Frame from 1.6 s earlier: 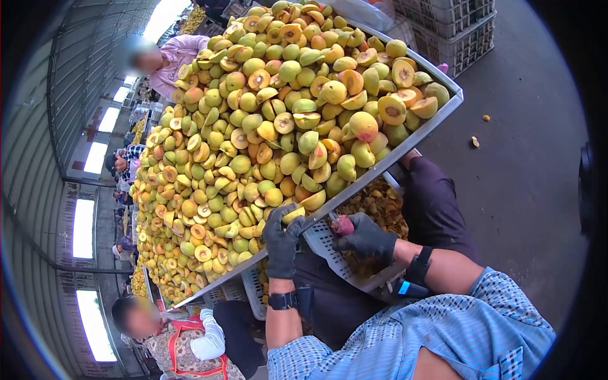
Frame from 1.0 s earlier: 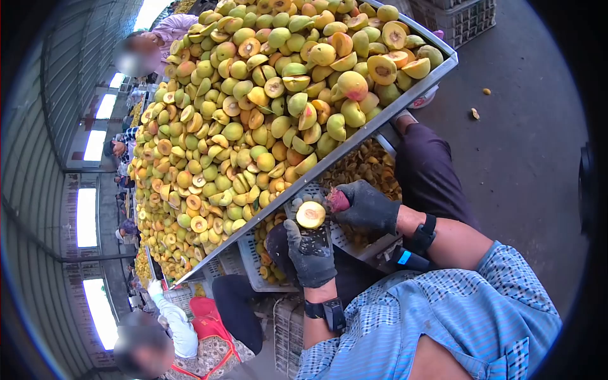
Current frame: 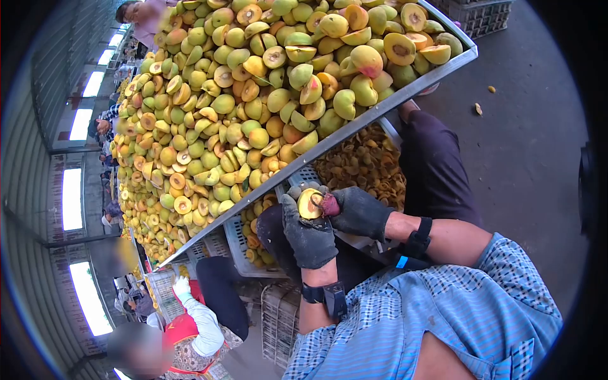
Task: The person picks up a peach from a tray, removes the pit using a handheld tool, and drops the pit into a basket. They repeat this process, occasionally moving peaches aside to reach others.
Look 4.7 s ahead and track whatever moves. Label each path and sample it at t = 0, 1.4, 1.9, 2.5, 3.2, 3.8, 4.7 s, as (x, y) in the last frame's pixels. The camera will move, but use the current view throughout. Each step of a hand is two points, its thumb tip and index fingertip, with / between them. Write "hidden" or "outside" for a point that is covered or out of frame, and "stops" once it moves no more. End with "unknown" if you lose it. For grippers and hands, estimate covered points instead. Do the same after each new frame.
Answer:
red-handled pitting tool: (328, 204) (349, 198) (352, 202) (325, 205) (328, 206) (336, 221) (336, 205)
yellow peach half: hidden hidden hidden (259, 207) (311, 201) (328, 211) hidden
left hand: (282, 201)/(299, 189) (216, 218)/(212, 215) (244, 137)/(238, 123) (256, 207)/(250, 189) (308, 197)/(303, 185) (299, 188)/(322, 200) (282, 103)/(277, 85)
right hand: (325, 217)/(326, 210) (352, 206)/(361, 202) (349, 203)/(357, 202) (324, 221)/(323, 215) (318, 217)/(321, 213) (330, 238)/(312, 224) (344, 210)/(347, 209)

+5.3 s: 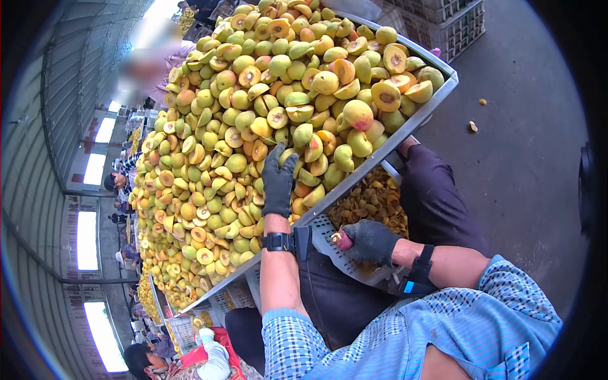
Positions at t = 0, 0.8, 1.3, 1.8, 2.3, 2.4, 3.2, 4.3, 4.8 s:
red-handled pitting tool: (343, 239) (344, 233) (343, 235) (341, 244) (345, 245) (348, 246) (354, 235) hidden (348, 218)
yellow-green peach half: (288, 158) (327, 239) (330, 246) (324, 243) (329, 237) (336, 235) (350, 223) (258, 285) hidden
left hand: (289, 157)/(281, 148) (335, 240)/(321, 229) (325, 244)/(318, 233) (296, 242)/(313, 226) (309, 233)/(321, 224) (315, 230)/(326, 225) (332, 215)/(343, 216) (234, 279)/(244, 271) (242, 219)/(232, 223)
right hand: (345, 247)/(343, 242) (338, 241)/(337, 237) (340, 237)/(339, 231) (334, 247)/(338, 247) (332, 253)/(331, 251) (336, 262)/(335, 258) (344, 252)/(343, 247) (364, 263)/(367, 256) (341, 229)/(344, 227)

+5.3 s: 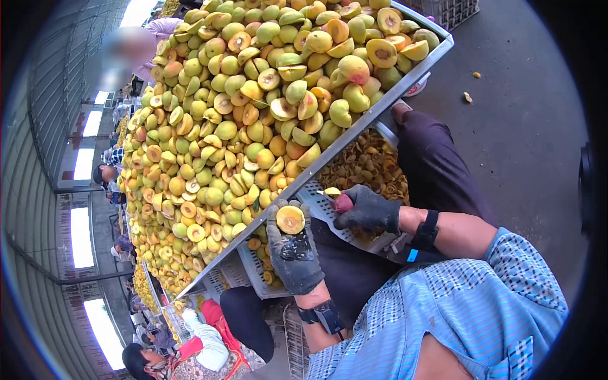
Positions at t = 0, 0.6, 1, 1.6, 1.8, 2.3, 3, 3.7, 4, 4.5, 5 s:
red-handled pitting tool: (342, 202) (351, 177) (346, 190) (349, 204) (354, 218) (357, 203) (354, 209) (360, 181) (353, 182) (354, 204) (349, 202)
yellow peach half: (290, 219) (329, 211) (325, 201) (330, 187) (341, 178) (321, 192) (317, 200) (324, 191) (338, 180) (314, 197) (327, 192)
left hand: (281, 222)/(281, 205) (328, 207)/(318, 195) (314, 205)/(315, 193) (311, 194)/(323, 173) (313, 188)/(330, 161) (290, 199)/(312, 171) (290, 200)/(307, 188) (299, 197)/(313, 173) (365, 192)/(333, 173) (289, 200)/(302, 179) (305, 190)/(322, 180)
right hand: (340, 219)/(341, 214) (348, 197)/(349, 193) (342, 206)/(341, 186) (352, 205)/(332, 167) (365, 202)/(344, 176) (361, 216)/(358, 200) (349, 223)/(335, 184) (349, 201)/(351, 174) (353, 195)/(352, 172) (360, 221)/(353, 206) (349, 216)/(341, 194)

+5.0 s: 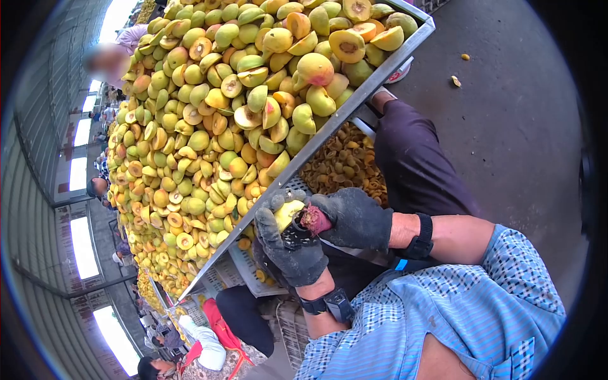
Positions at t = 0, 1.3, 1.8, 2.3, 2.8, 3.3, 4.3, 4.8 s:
red-handled pitting tool: (314, 219) (327, 251) (290, 300) (280, 309) (277, 293) (288, 316) (293, 280) (341, 223)
yellow peach half: (288, 214) (296, 267) (264, 289) (263, 302) (246, 323) (262, 327) (237, 263) hidden
left hand: (264, 215)/(282, 201) (256, 260)/(280, 253) (232, 293)/(240, 280) (232, 303)/(243, 293) (220, 325)/(233, 309) (224, 322)/(253, 310) (212, 265)/(224, 256) (201, 200)/(186, 203)
right hand: (315, 234)/(305, 212) (331, 260)/(331, 251) (298, 318)/(289, 294) (287, 321)/(260, 289) (285, 309)/(277, 287) (275, 327)/(292, 318) (299, 295)/(297, 277) (342, 240)/(346, 223)

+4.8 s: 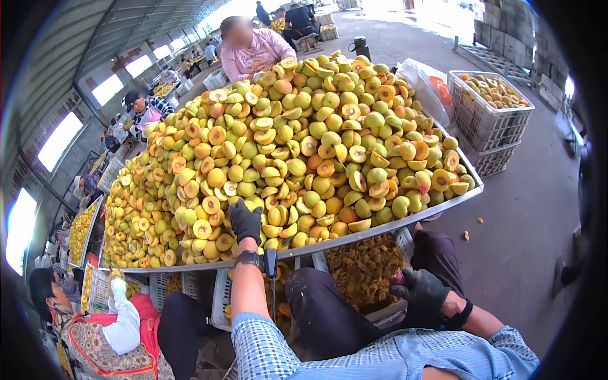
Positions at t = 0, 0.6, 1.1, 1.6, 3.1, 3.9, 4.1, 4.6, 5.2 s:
red-handled pitting tool: (398, 278) (359, 271) (386, 276) (370, 295) (379, 283) (382, 279) (390, 274) (383, 275) (392, 257)
large yellow peach half: (251, 204) (340, 263) (365, 269) (385, 263) (370, 274) (381, 270) (389, 266) (384, 263) (396, 239)
left hand: (257, 209)/(240, 202) (309, 269)/(327, 246) (354, 268)/(361, 253) (389, 271)/(378, 247) (349, 277)/(360, 252) (365, 266)/(380, 254) (374, 264)/(386, 248) (382, 251)/(380, 245) (388, 216)/(395, 229)
right hand: (394, 290)/(399, 281) (359, 287)/(366, 280) (383, 290)/(388, 265) (378, 295)/(379, 277) (371, 300)/(374, 275) (376, 295)/(367, 289) (382, 287)/(375, 285) (377, 288)/(372, 282) (392, 268)/(381, 262)

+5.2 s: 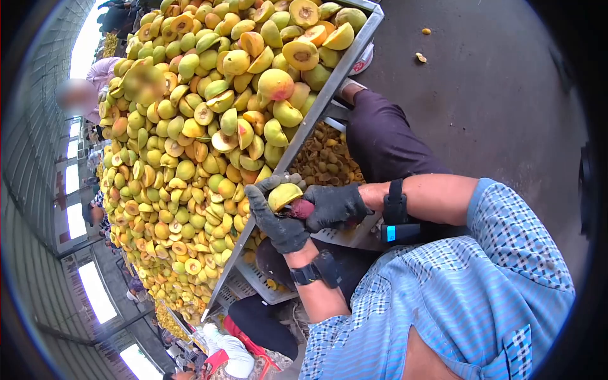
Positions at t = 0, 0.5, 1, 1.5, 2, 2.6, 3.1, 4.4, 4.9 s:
red-handled pitting tool: (301, 208) (313, 247) (298, 211) (293, 189) (292, 191) (300, 220) (291, 218) hidden (318, 225)
large yellow peach half: (284, 197) (270, 230) hidden hidden hidden hidden hidden hidden hidden
small yellow peach half: hidden hidden (212, 206) (266, 217) (279, 226) (279, 224) (274, 222) hidden hidden
left hand: (248, 190)/(277, 181) (230, 234)/(255, 219) (216, 209)/(209, 205) (263, 226)/(250, 209) (281, 224)/(262, 214) (264, 231)/(264, 211) (251, 231)/(261, 208) unknown
right hand: (306, 227)/(294, 221) (319, 251)/(305, 244) (307, 218)/(300, 214) (285, 208)/(289, 214) (288, 220)/(281, 208) (313, 233)/(300, 225) (294, 240)/(281, 219) unknown

